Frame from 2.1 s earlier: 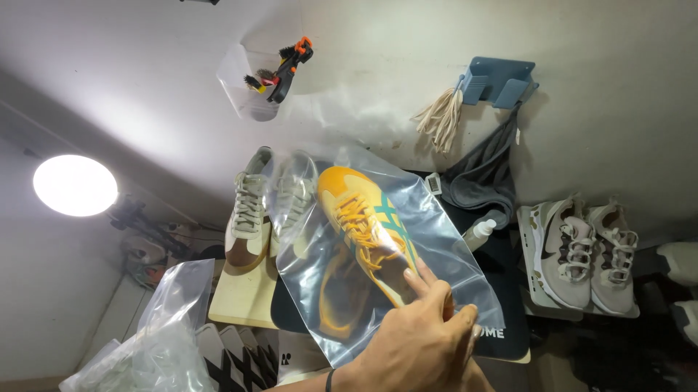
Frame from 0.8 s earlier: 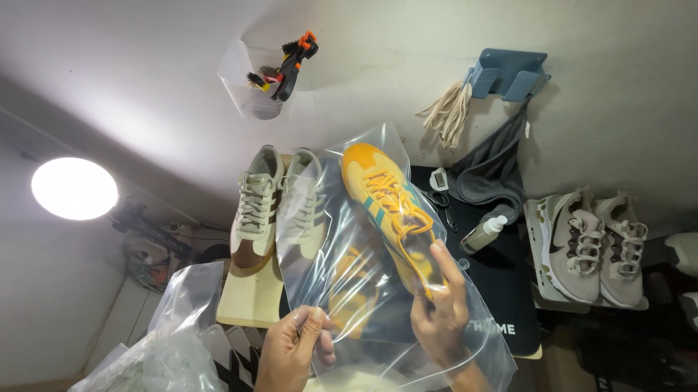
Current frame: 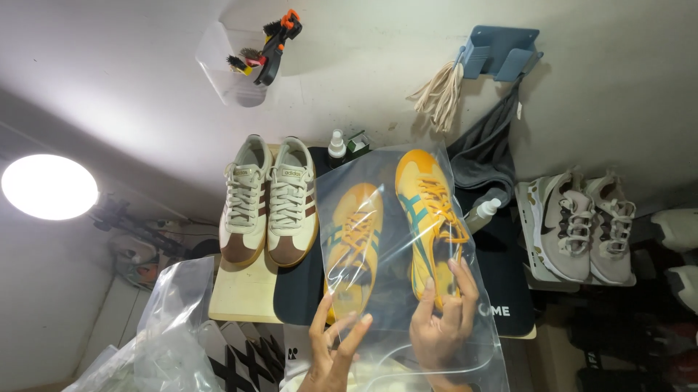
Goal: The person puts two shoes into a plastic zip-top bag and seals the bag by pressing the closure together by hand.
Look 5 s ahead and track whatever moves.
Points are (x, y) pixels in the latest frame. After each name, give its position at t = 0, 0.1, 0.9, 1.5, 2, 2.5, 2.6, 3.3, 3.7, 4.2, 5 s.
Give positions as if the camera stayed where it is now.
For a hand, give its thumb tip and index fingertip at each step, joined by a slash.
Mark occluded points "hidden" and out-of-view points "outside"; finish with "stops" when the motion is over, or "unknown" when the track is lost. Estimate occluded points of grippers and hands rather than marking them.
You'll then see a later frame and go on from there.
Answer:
yellow sneaker with green stripes: (430, 223) (430, 222) (331, 209) (297, 189) (308, 219) stops
yellow sneaker with green stripes: (354, 250) (354, 250) (354, 250) (354, 250) (354, 250) (354, 250) (354, 250) (489, 330) (508, 326) (537, 334) (452, 222)
clear plastic zip-top bag: (406, 267) (407, 268) (333, 269) (332, 239) (342, 251) (339, 251) (339, 251) (336, 254) (334, 259) (330, 261) (330, 268)
left hand: (386, 372)/(373, 321) (393, 384)/(380, 333) (281, 330)/(272, 323) (306, 305)/(288, 283) (323, 308)/(298, 278) (320, 292)/(309, 269) (316, 294)/(310, 269) (330, 296)/(316, 271) (352, 325)/(344, 320) (445, 328)/(420, 296) (420, 280)/(410, 286)
right hand: (432, 281)/(437, 304) (432, 278)/(434, 301) (377, 259)/(388, 262) (363, 214)/(361, 179) (453, 295)/(445, 315) (343, 340)/(349, 314) (333, 338)/(352, 312) (528, 386)/(563, 388) (573, 375)/(590, 370) outside/(620, 381) (502, 284)/(519, 291)

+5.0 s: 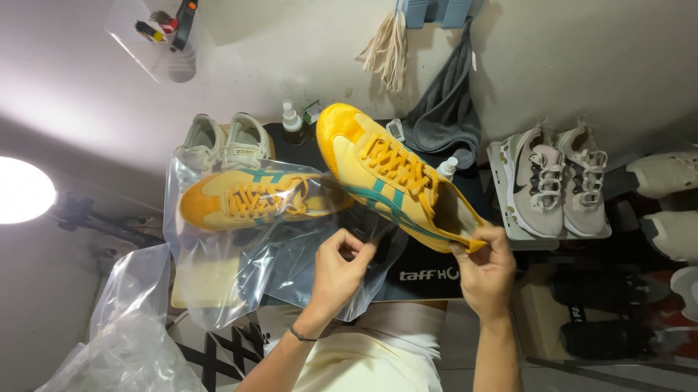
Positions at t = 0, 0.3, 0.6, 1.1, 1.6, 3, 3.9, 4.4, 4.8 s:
yellow sneaker with green stripes: (264, 198) (264, 198) (264, 198) (264, 198) (264, 198) (276, 221) (278, 227) (281, 231) (302, 235)
yellow sneaker with green stripes: (399, 183) (433, 235) (449, 270) (403, 255) (394, 262) (273, 276) (297, 278) (312, 289) (334, 259)
clear plastic zip-top bag: (278, 242) (283, 238) (284, 237) (293, 227) (302, 238) (290, 256) (315, 273) (330, 272) (352, 190)
left hand: (373, 246)/(365, 253) (350, 227)/(348, 243) (345, 221)/(344, 234) (401, 245)/(390, 256) (420, 255)/(405, 265) (417, 297)/(408, 279) (396, 206)/(384, 202) (405, 187)/(392, 194) (269, 80)/(268, 102)
right hand: (457, 242)/(474, 247) (494, 288)/(508, 284) (520, 315)/(535, 312) (466, 294)/(477, 291) (466, 298)/(478, 296) (357, 281)/(345, 263) (431, 304)/(404, 306) (430, 309)/(418, 323) (462, 188)/(435, 206)

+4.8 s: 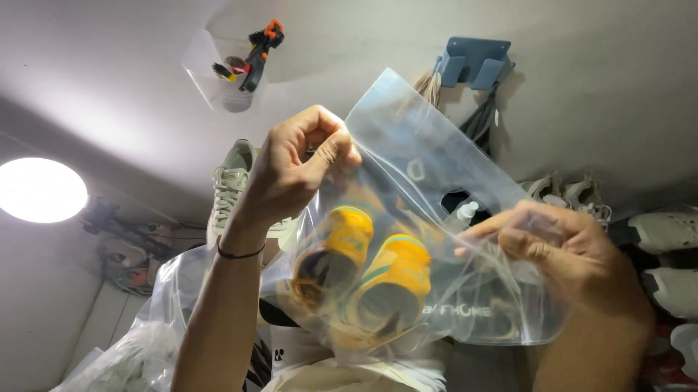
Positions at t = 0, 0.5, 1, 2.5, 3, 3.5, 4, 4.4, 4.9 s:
yellow sneaker with green stripes: (330, 261) (320, 221) (315, 215) (327, 202) (332, 198) (334, 201) (336, 200) (339, 201) (328, 212)
yellow sneaker with green stripes: (388, 292) (380, 237) (372, 220) (394, 209) (396, 209) (394, 201) (398, 208) (396, 207) (389, 217)
clear plastic zip-top bag: (409, 234) (372, 171) (351, 165) (378, 164) (378, 164) (369, 150) (372, 155) (369, 164) (366, 184)
left hand: (349, 138)/(345, 154) (258, 111)/(265, 119) (239, 100)/(250, 108) (260, 79)/(283, 96) (336, 129)/(336, 128) (317, 114)/(333, 125) (317, 104)/(331, 116) (314, 110)/(337, 132) (295, 112)/(323, 118)
right hand: (505, 242)/(477, 253) (493, 110)/(506, 100) (421, 128)/(426, 115) (502, 94)/(490, 107) (492, 92)/(488, 109) (441, 151)/(413, 109) (415, 138)/(400, 130) (433, 129)/(408, 129) (440, 141)/(427, 124)

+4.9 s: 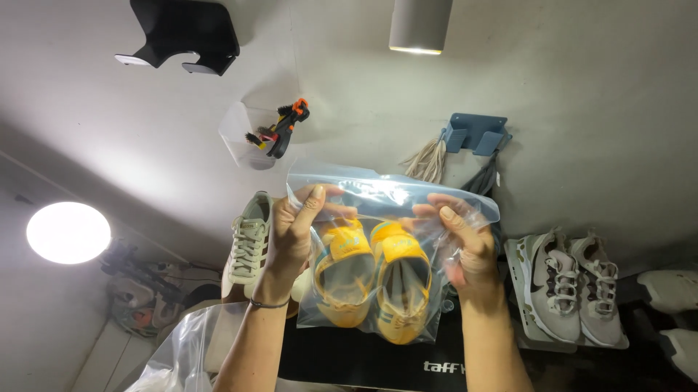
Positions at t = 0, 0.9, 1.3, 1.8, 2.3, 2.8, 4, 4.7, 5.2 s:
left hand: (319, 187)/(343, 190) (306, 169)/(327, 174) (306, 170)/(325, 183) (304, 171)/(324, 183) (306, 171)/(325, 180) (305, 174)/(324, 183) (295, 177)/(315, 180) (327, 186)/(334, 187) (346, 187)/(346, 192)
right hand: (446, 210)/(435, 193) (488, 183)/(471, 193) (495, 185)/(472, 192) (496, 184)/(474, 193) (489, 183)/(474, 191) (465, 188)/(463, 187) (479, 189)/(468, 188) (481, 188)/(469, 189) (485, 189)/(473, 196)

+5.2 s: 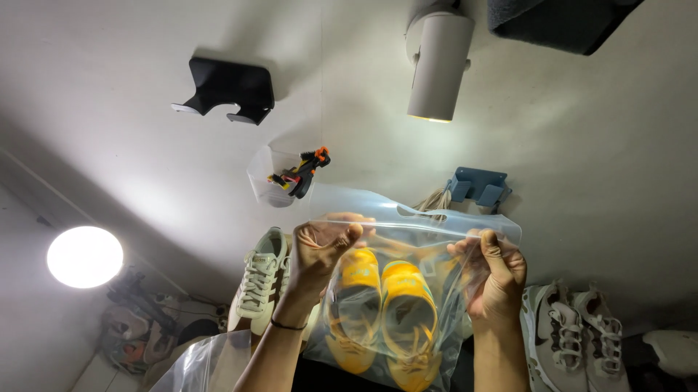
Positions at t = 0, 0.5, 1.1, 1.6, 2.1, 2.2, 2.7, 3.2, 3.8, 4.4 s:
yellow sneaker with green stripes: (353, 308) (354, 308) (346, 363) outside outside outside outside stops
yellow sneaker with green stripes: (409, 322) (409, 324) (411, 372) outside outside outside outside outside stops
clear plastic zip-top bag: (393, 283) (393, 286) (408, 332) outside (380, 384) (382, 386) (381, 373) (379, 371) (366, 372) (369, 371)
left hand: (367, 222)/(366, 226) (374, 226)/(373, 226) (353, 287)/(366, 288) (355, 327)/(361, 330) (358, 338)/(360, 337) (358, 337)/(359, 338) (359, 334)/(361, 338) (360, 337)/(363, 341) (364, 341)/(356, 337) (366, 343)/(355, 340)
right hand: (489, 232)/(479, 239) (489, 233)/(477, 242) (531, 319)/(519, 320) (476, 358)/(469, 358) (456, 351)/(448, 356) (458, 352)/(451, 356) (441, 335)/(450, 335) (380, 350)/(386, 334) (370, 345)/(389, 325) (375, 343)/(389, 319)

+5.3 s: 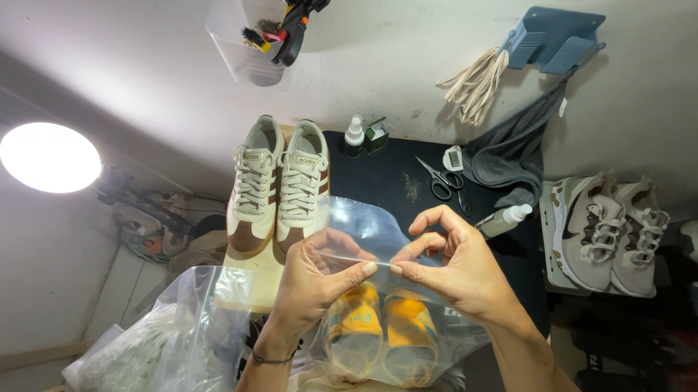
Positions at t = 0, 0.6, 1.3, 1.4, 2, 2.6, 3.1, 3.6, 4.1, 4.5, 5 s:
yellow sneaker with green stripes: (356, 330) (354, 335) (355, 332) (356, 334) (357, 332) (358, 327) (362, 327) (365, 332) (374, 350) (381, 364) (378, 359)
yellow sneaker with green stripes: (410, 336) (409, 339) (411, 340) (412, 341) (413, 338) (414, 339) (420, 339) (425, 348) (443, 357) (437, 358) (433, 361)
clear plastic zip-top bag: (387, 294) (382, 299) (391, 299) (392, 299) (399, 296) (404, 297) (407, 307) (418, 303) (434, 313) stops
left hand: (377, 266)/(360, 258) (378, 266)/(366, 262) (377, 268)/(365, 256) (381, 271)/(367, 257) (382, 268)/(364, 264) (380, 270)/(362, 255) (374, 272)/(358, 247) (372, 273)/(351, 234) (467, 285)/(438, 285) (471, 283)/(455, 268) (486, 287)/(462, 251)
right hand: (391, 268)/(414, 238) (384, 267)/(403, 234) (403, 270)/(416, 234) (401, 270)/(415, 234) (408, 280)/(415, 247) (427, 285)/(424, 254) (512, 265)/(504, 267) (494, 277)/(486, 278) (497, 279)/(488, 283) (502, 282)/(495, 288) (497, 286)/(492, 289)

